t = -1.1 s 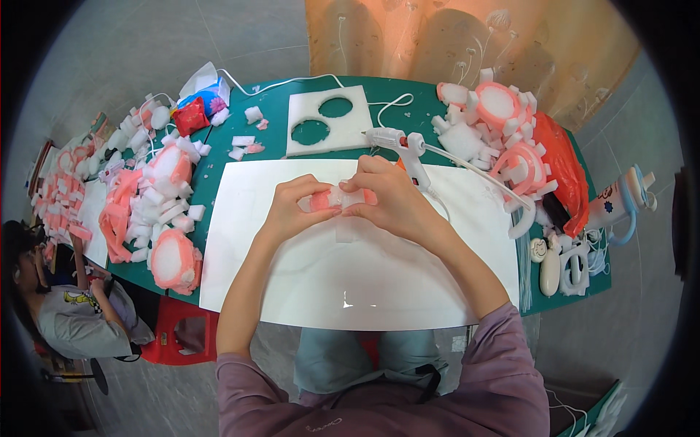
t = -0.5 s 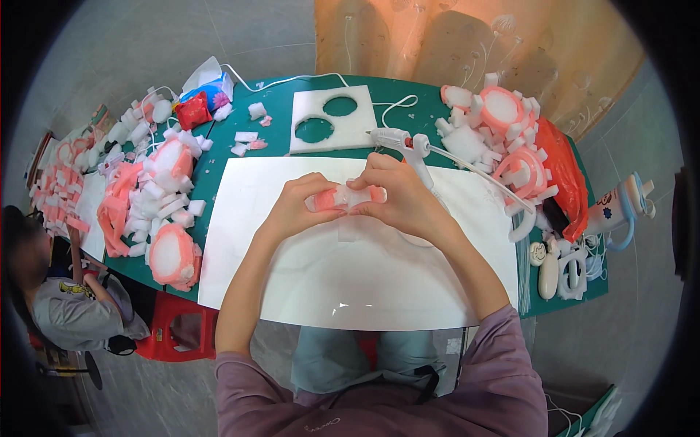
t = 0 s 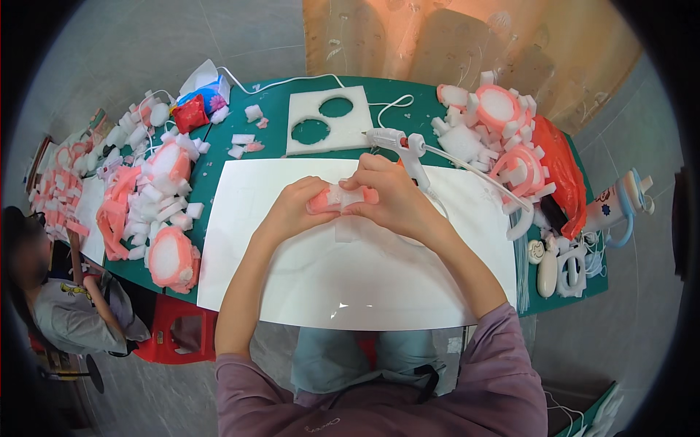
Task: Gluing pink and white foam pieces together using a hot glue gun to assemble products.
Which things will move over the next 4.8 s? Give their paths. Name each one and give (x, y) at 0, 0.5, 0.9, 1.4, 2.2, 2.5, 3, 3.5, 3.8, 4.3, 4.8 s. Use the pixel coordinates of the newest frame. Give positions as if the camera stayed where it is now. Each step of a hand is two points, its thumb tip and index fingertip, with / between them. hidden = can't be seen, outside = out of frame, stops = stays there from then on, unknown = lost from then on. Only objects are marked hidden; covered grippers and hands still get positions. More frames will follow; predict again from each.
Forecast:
pink and white foam ring assembly: (341, 199) (338, 185) (327, 183) (333, 187) (323, 181) (323, 181) (323, 180) (321, 178) (321, 177) (317, 175) (298, 153)
white hot glue gun: (402, 147) (402, 147) (401, 146) (416, 143) (400, 182) (397, 183) (396, 182) (396, 181) stops
left hand: (335, 217)/(329, 196) (331, 207)/(328, 160) (319, 193)/(311, 153) (320, 194)/(322, 155) (317, 196)/(309, 175) (318, 197)/(311, 177) (318, 197)/(310, 177) (317, 196)/(309, 176) (315, 194)/(308, 174) (314, 189)/(308, 168) (297, 171)/(284, 155)
right hand: (348, 212)/(344, 187) (382, 205)/(386, 184) (412, 174)/(429, 153) (410, 177)/(408, 165) (391, 209)/(387, 208) (389, 212)/(389, 211) (390, 211)/(393, 209) (390, 211)/(394, 208) (390, 213)/(385, 207) (389, 214)/(383, 205) (390, 207)/(382, 197)

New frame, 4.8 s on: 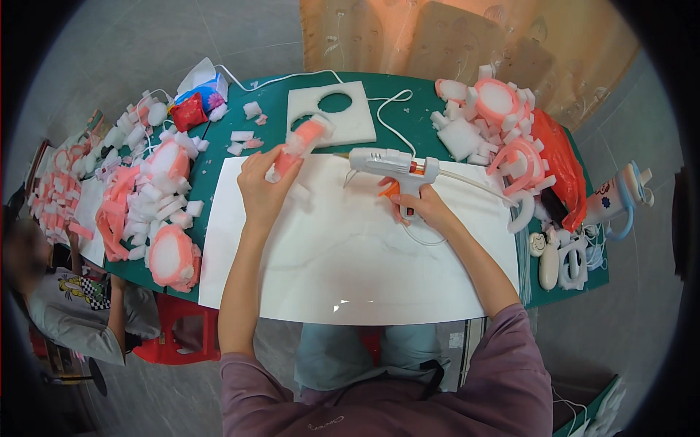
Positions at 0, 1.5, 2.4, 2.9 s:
pink and white foam ring assembly: (299, 147) (303, 155) (355, 204) (351, 201)
white hot glue gun: (397, 169) (406, 140) stops
left hand: (298, 166)/(285, 150) (293, 161)/(282, 149) (338, 212)/(343, 194) (230, 157)/(228, 154)
right hand: (392, 201)/(384, 191) (422, 166)/(436, 172) (378, 216)/(379, 195) (377, 210)/(379, 190)

